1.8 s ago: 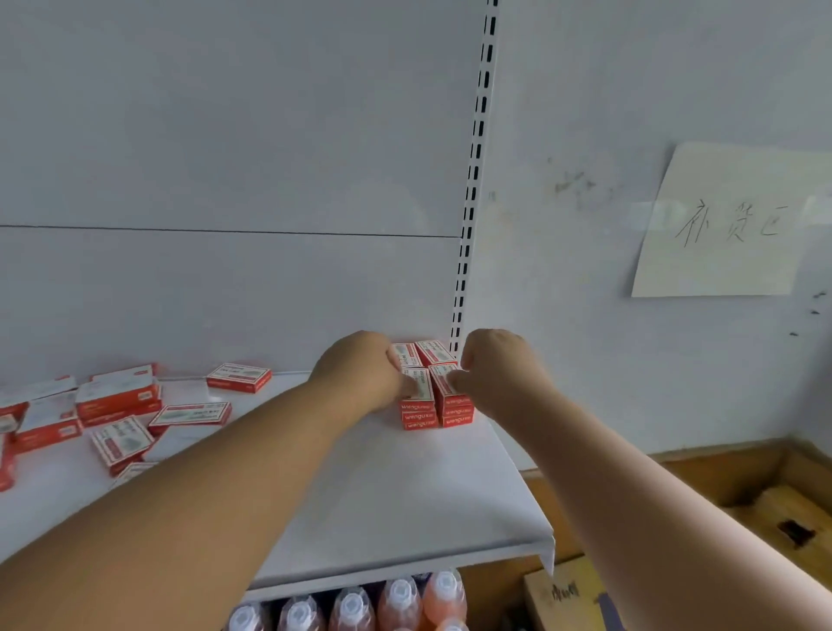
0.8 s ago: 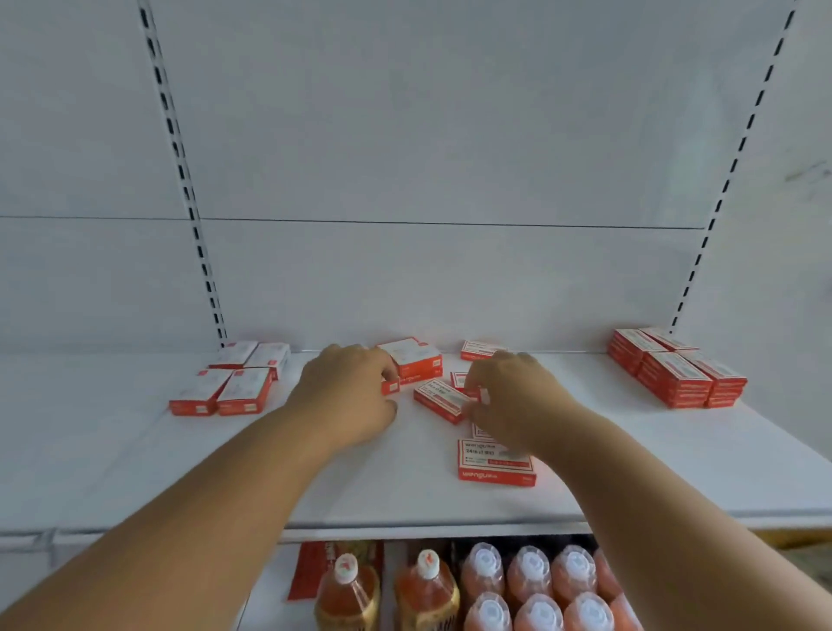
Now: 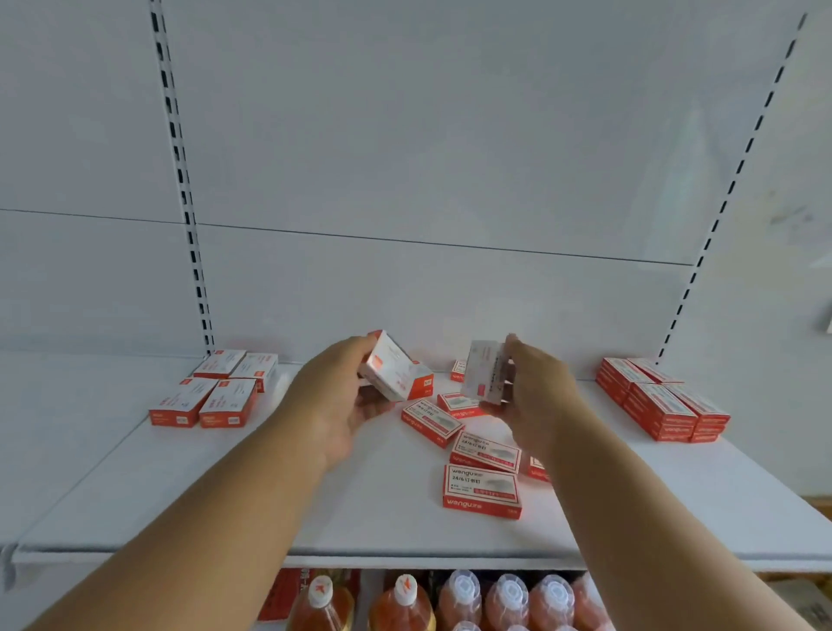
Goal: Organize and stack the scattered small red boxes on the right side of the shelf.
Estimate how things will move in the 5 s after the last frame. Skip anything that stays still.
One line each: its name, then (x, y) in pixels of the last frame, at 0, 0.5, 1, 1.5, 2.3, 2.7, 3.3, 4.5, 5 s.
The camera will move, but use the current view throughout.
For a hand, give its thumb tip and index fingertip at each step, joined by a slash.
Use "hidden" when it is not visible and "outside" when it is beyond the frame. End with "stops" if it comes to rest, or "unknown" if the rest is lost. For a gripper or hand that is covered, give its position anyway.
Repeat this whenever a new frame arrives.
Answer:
small white box with red sides: (389, 366) (397, 360) (250, 326) (183, 322) (216, 352) stops
small white box with red sides: (484, 371) (478, 353) (337, 316) (244, 335) (255, 356) stops
small red staple box: hidden (304, 412) (304, 412) (304, 412) (304, 412) (304, 412) (345, 372) (566, 374) (656, 341)
small red staple box: (432, 422) (432, 422) (432, 422) (432, 422) (432, 422) (424, 413) (412, 400) (642, 377) (678, 345)
left hand: (377, 339)/(391, 351) (398, 364)/(398, 355) (259, 337)/(246, 304) (172, 327)/(193, 318) (211, 320)/(196, 322) (308, 370)/(310, 357) (349, 394)/(341, 346) (555, 384)/(562, 354) (648, 339)/(645, 334)
right hand: (508, 341)/(485, 357) (483, 344)/(458, 339) (334, 324)/(345, 296) (257, 327)/(264, 327) (270, 313)/(280, 324) (355, 359)/(360, 354) (413, 421)/(418, 400) (644, 385)/(638, 363) (677, 336)/(689, 336)

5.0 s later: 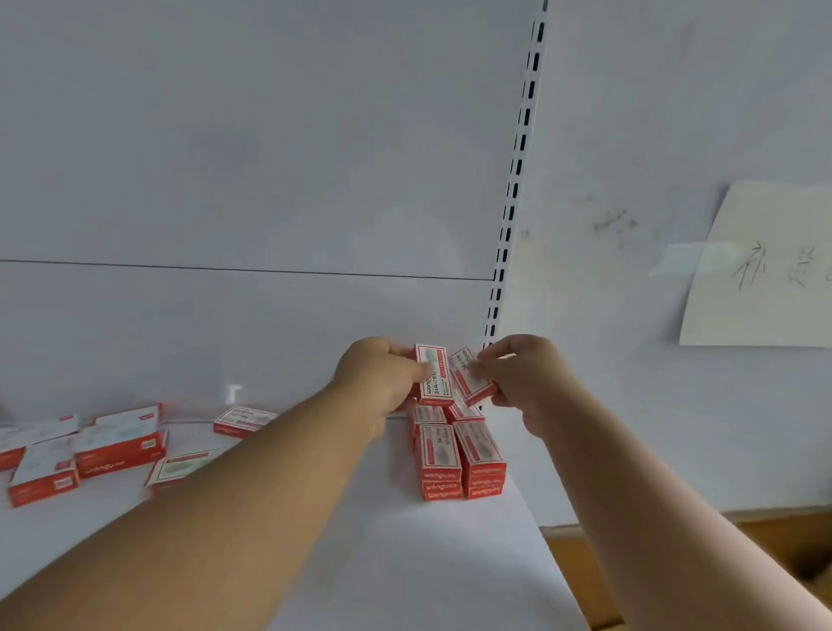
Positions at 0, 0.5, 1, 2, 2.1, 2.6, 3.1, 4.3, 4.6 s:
small red staple box: (433, 373) (426, 397) stops
small red staple box: (471, 375) (462, 398) stops
small red staple box: (182, 468) (182, 468) (185, 465) (191, 459) (190, 440) (140, 420) (137, 422) (433, 427) (446, 435)
small red staple box: (260, 538) (260, 538) (260, 538) (243, 501) (242, 466) (231, 402) (185, 425) (497, 414) (487, 435)
left hand: (429, 371)/(428, 364) (431, 387)/(421, 398) (357, 401)/(372, 396) (181, 461)/(198, 425) (175, 449)/(194, 406) (154, 471)/(164, 368) (152, 448)/(173, 391) (455, 462)/(453, 380) (464, 465)/(453, 413)
right hand: (471, 364)/(481, 364) (468, 384)/(487, 396) (401, 360)/(419, 372) (216, 481)/(256, 457) (241, 443)/(254, 432) (227, 405)/(256, 382) (179, 420)/(232, 415) (473, 439)/(492, 391) (462, 463)/(472, 432)

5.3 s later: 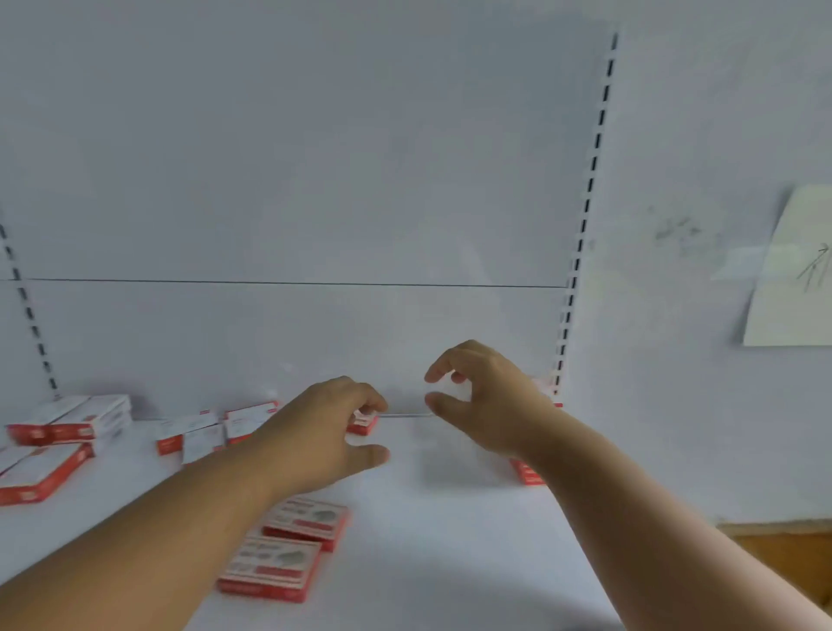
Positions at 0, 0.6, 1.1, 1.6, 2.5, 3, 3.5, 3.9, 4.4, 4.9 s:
small white box with red sides: (186, 431) (194, 425) (201, 421) (184, 416) outside outside outside stops
small white box with red sides: (251, 420) (262, 424) (286, 393) (271, 393) (72, 426) (25, 455) (20, 455) stops
small white box with red sides: (203, 445) (203, 445) (203, 445) (203, 445) (203, 445) (203, 445) (190, 453) (189, 386) (198, 388) (189, 376)
small white box with red sides: hidden hidden (245, 417) (245, 417) (245, 417) (245, 417) (245, 417) (245, 417) (239, 418) (251, 356)
left hand: (391, 450)/(389, 405) (210, 447)/(217, 413) (204, 435)/(200, 405) (150, 424)/(170, 380) outside outside (66, 420)/(72, 409) (183, 386)/(195, 367) (191, 406)/(194, 375) (185, 383)/(181, 359)
right hand: (425, 397)/(423, 379) (246, 444)/(256, 406) (246, 410)/(274, 391) (253, 419)/(253, 388) (50, 421)/(69, 399) (26, 424)/(49, 412) (153, 459)/(199, 433) (207, 395)/(209, 369) (213, 412)/(255, 409) (246, 350)/(227, 359)

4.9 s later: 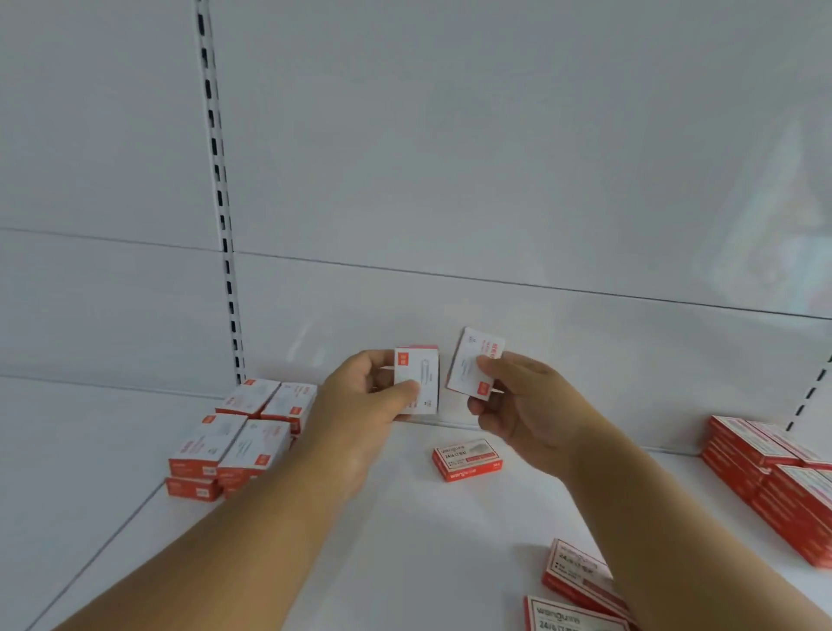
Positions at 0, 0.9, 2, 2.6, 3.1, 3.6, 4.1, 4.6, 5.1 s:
small white box with red sides: (416, 380) (244, 386) stops
small white box with red sides: (474, 363) (295, 391) (286, 386) stops
small red staple box: (467, 459) (467, 459) (478, 452) (481, 395) (533, 408) (774, 414) (757, 433) (755, 430) (752, 427)
small red staple box: (552, 440) (552, 440) (540, 437) (559, 414) (605, 403) outside (800, 440) (803, 438) (806, 436)
left hand: (411, 388)/(410, 360) (245, 368)/(219, 384) (473, 459)/(448, 426) (478, 412)/(479, 387) (533, 418)/(534, 394) (762, 419)/(775, 412) (748, 432)/(749, 430) (720, 423)/(711, 405) (572, 618)/(556, 565)
right hand: (479, 359)/(457, 365) (289, 374)/(310, 385) (559, 444)/(559, 420) (559, 419)/(556, 412) (610, 423)/(595, 400) outside (802, 432)/(819, 435) (802, 392)/(795, 399) (608, 578)/(585, 524)

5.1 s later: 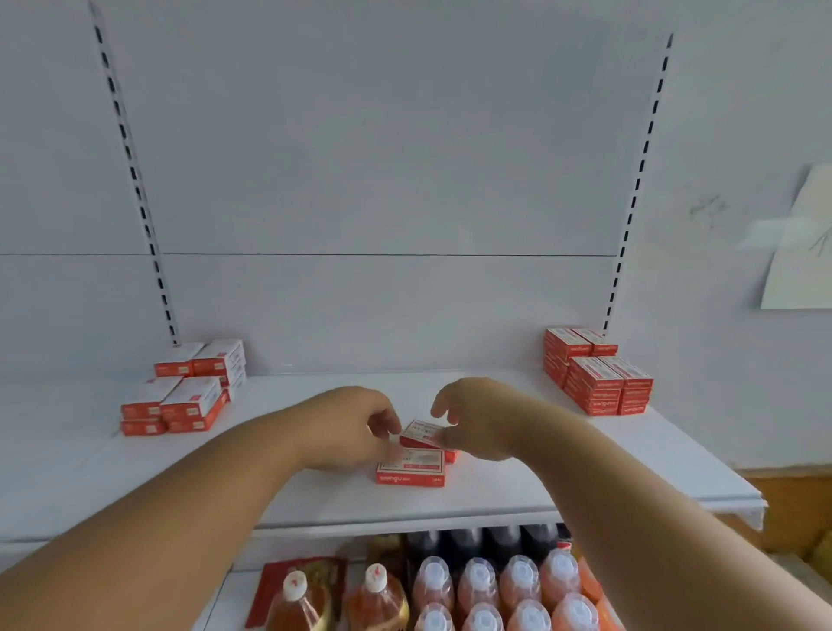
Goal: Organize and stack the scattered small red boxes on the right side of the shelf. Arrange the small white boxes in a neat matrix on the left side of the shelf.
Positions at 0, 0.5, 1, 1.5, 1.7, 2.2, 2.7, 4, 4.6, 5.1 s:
small white box with red sides: (151, 396) (151, 396) (151, 396) (151, 396) (151, 396) (151, 396) (151, 396) (181, 412) (226, 473) (226, 477)
small white box with red sides: (191, 396) (191, 396) (191, 396) (191, 396) (191, 396) (191, 396) (191, 396) (261, 428) (296, 471) (300, 471)
small red staple box: (411, 466) (402, 437) (511, 359) (590, 353) (596, 362) hidden hidden hidden hidden hidden
small red staple box: (426, 437) (452, 410) (565, 352) (629, 357) (631, 362) hidden hidden hidden hidden hidden
left hand: (403, 450)/(402, 429) (396, 463)/(388, 428) (529, 367)/(516, 345) (588, 350)/(589, 346) (598, 355)/(579, 366) (532, 347)/(530, 355) (224, 405)/(218, 409) (191, 432)/(189, 389) (222, 492)/(244, 448) (225, 499)/(245, 452)
right hand: (435, 430)/(431, 408) (464, 422)/(468, 411) (568, 365)/(565, 348) (630, 351)/(649, 352) (626, 356)/(655, 362) (587, 309)/(575, 297) (252, 362)/(253, 348) (276, 410)/(251, 410) (277, 481)/(290, 444) (278, 482)/(291, 448)

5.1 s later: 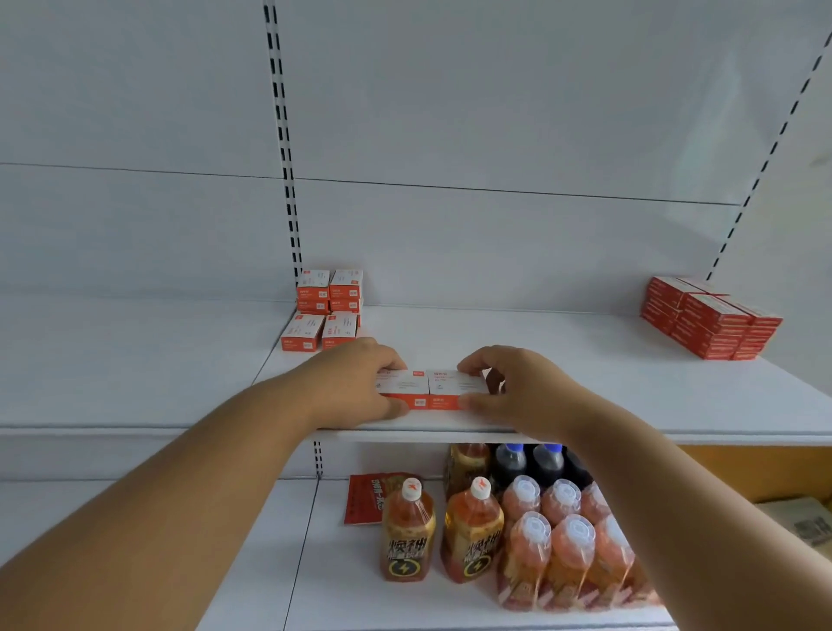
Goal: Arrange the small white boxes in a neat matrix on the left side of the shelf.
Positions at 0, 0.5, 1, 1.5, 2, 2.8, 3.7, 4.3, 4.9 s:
small white box with red sides: (303, 330) (304, 329) (305, 327) (314, 328) (387, 331) (406, 358) stops
small white box with red sides: (341, 328) (341, 328) (345, 335) (375, 325) (443, 323) (460, 355) (455, 358) (452, 355) hidden
left hand: (414, 404)/(412, 368) (338, 331)/(342, 325) (323, 329)/(302, 318) (307, 347)/(308, 304) (378, 342)/(381, 297) (418, 381)/(423, 332) (439, 404)/(436, 340) (434, 391)/(430, 329) (316, 296)/(322, 279)
right hand: (460, 393)/(457, 366) (400, 329)/(397, 320) (334, 331)/(354, 335) (362, 339)/(374, 293) (436, 339)/(431, 301) (452, 364)/(449, 339) (441, 393)/(439, 338) (442, 376)/(439, 343) (346, 290)/(345, 266)

